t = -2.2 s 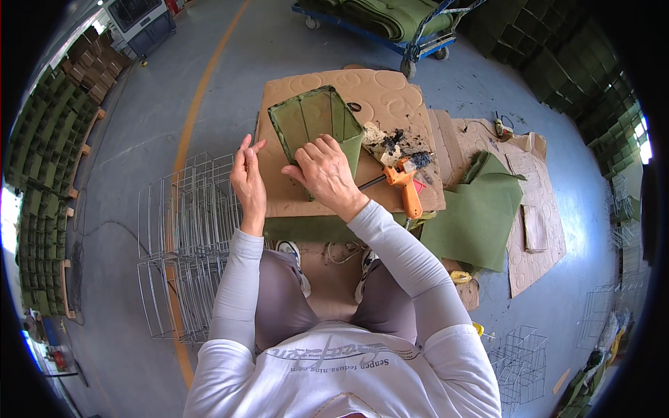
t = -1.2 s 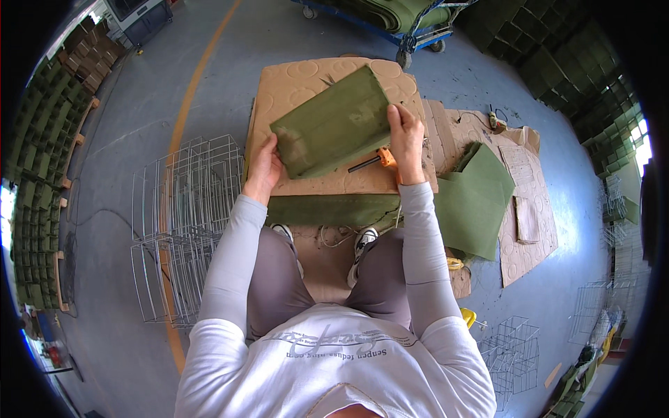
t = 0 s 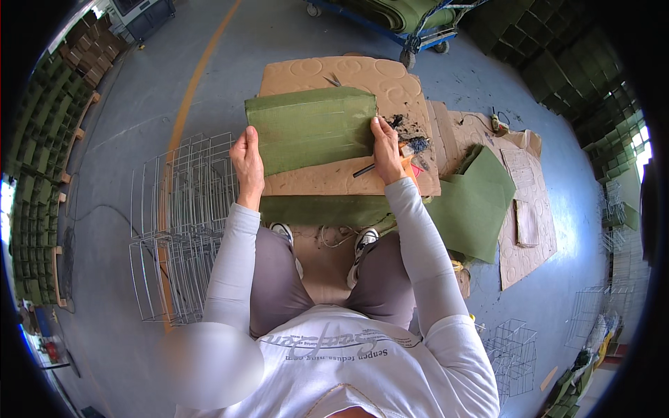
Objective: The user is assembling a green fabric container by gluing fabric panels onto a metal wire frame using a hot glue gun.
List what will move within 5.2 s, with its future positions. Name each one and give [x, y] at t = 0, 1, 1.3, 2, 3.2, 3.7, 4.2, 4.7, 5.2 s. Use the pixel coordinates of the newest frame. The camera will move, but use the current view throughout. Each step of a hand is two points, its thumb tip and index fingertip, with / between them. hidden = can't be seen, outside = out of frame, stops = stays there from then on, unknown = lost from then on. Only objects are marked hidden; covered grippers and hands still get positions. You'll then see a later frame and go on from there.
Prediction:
green fabric-covered wire basket: [311, 129] [300, 117] [322, 114] [306, 116] [318, 107] stops
orange hot glue gun: [407, 157] [404, 152] [409, 157] [409, 145] [397, 155] [386, 157] [384, 165] [379, 166] [493, 204]
left hand: [247, 127]/[252, 150] [326, 117]/[306, 118] [354, 124]/[339, 113] [340, 113]/[321, 114] [357, 169]/[371, 157] [349, 170]/[359, 160] [352, 133]/[352, 128] [347, 87]/[346, 81] [374, 124]/[372, 120]
right hand: [374, 116]/[362, 117] [389, 144]/[387, 149] [384, 155]/[383, 166] [399, 169]/[415, 157] [372, 185]/[381, 154] [363, 190]/[369, 162] [357, 193]/[360, 168] [367, 194]/[370, 171] [468, 209]/[482, 204]

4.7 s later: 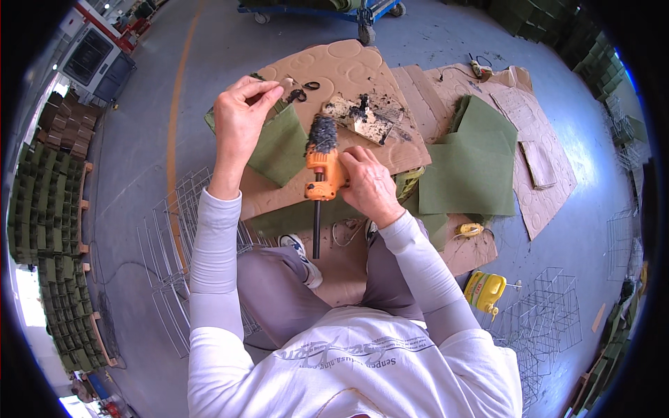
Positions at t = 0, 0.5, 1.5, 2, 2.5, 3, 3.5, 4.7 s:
orange hot glue gun: [323, 162] [476, 159] [515, 222] [516, 226] [504, 226] [482, 172] [336, 148] [335, 168]
left hand: [280, 89]/[278, 83] [327, 113]/[325, 109] [325, 244]/[325, 245] [333, 266]/[334, 264] [333, 267]/[332, 266] [335, 205]/[332, 209] [296, 162]/[317, 158] [260, 156]/[259, 159]
right hand: [348, 186]/[342, 162] [462, 170]/[477, 161] [499, 231]/[508, 223] [500, 240]/[509, 229] [489, 239]/[498, 230] [461, 190]/[471, 174] [368, 174]/[358, 134] [363, 191]/[353, 159]

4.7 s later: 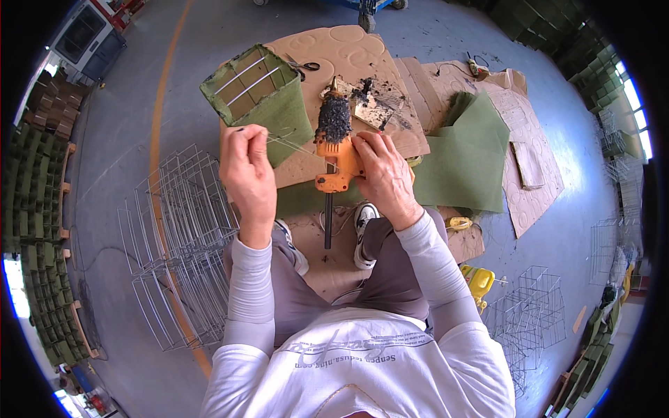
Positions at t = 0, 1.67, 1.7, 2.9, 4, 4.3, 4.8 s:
orange hot glue gun: [337, 149] [416, 131] [415, 132] [436, 125] [381, 137] stops
left hand: [261, 130]/[259, 133] [315, 261]/[315, 259] [316, 265]/[316, 263] [345, 167]/[344, 166] [324, 133]/[326, 119] [325, 135]/[328, 125] [320, 135]/[321, 125]
right hand: [364, 176]/[357, 141] [413, 146]/[435, 125] [414, 148]/[436, 126] [434, 132]/[416, 116] [375, 160]/[360, 143] stops

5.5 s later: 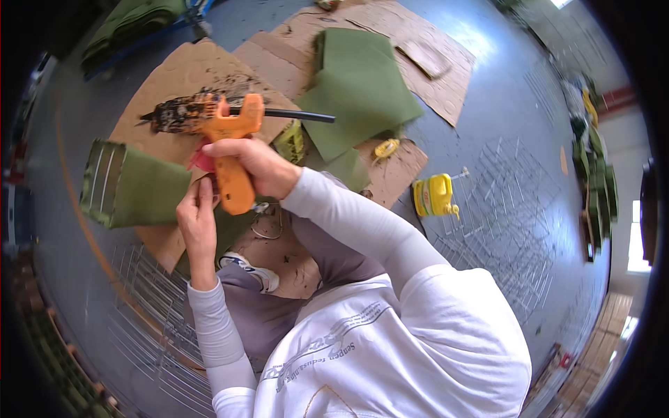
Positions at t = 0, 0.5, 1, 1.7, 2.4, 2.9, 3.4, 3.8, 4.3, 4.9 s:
orange hot glue gun: [219, 127] [227, 122] [281, 94] [260, 93] [265, 81] [240, 99] [237, 86] [226, 86] [233, 93] [271, 104]
left hand: [205, 179]/[213, 178] [219, 178]/[232, 173] [180, 193]/[169, 176] [144, 211]/[134, 197] [218, 154]/[217, 152] [225, 151]/[223, 147] [221, 123]/[210, 121] [221, 120]/[216, 120] stops
right hand: [207, 150]/[204, 147] [211, 146]/[207, 137] [265, 100]/[261, 98] [249, 110]/[246, 104] [267, 107]/[268, 90] [249, 112]/[250, 94] [246, 99]/[243, 82] [238, 90]/[232, 75] [248, 95]/[240, 82] [282, 107]/[276, 93]

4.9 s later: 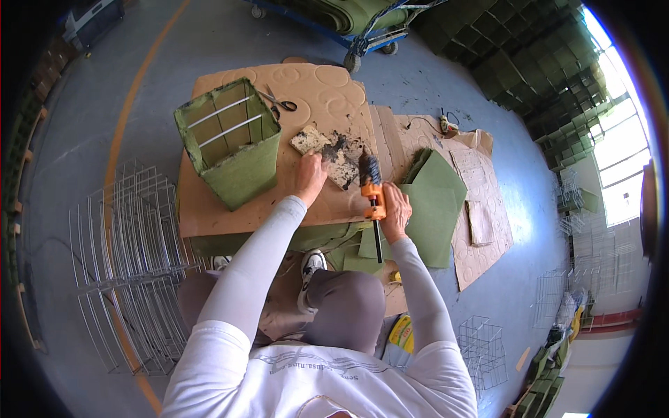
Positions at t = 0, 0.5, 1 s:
orange hot glue gun: [371, 188] [351, 150] [374, 180]
right hand: [377, 198]/[382, 184] [358, 163]/[362, 150] [377, 192]/[382, 178]

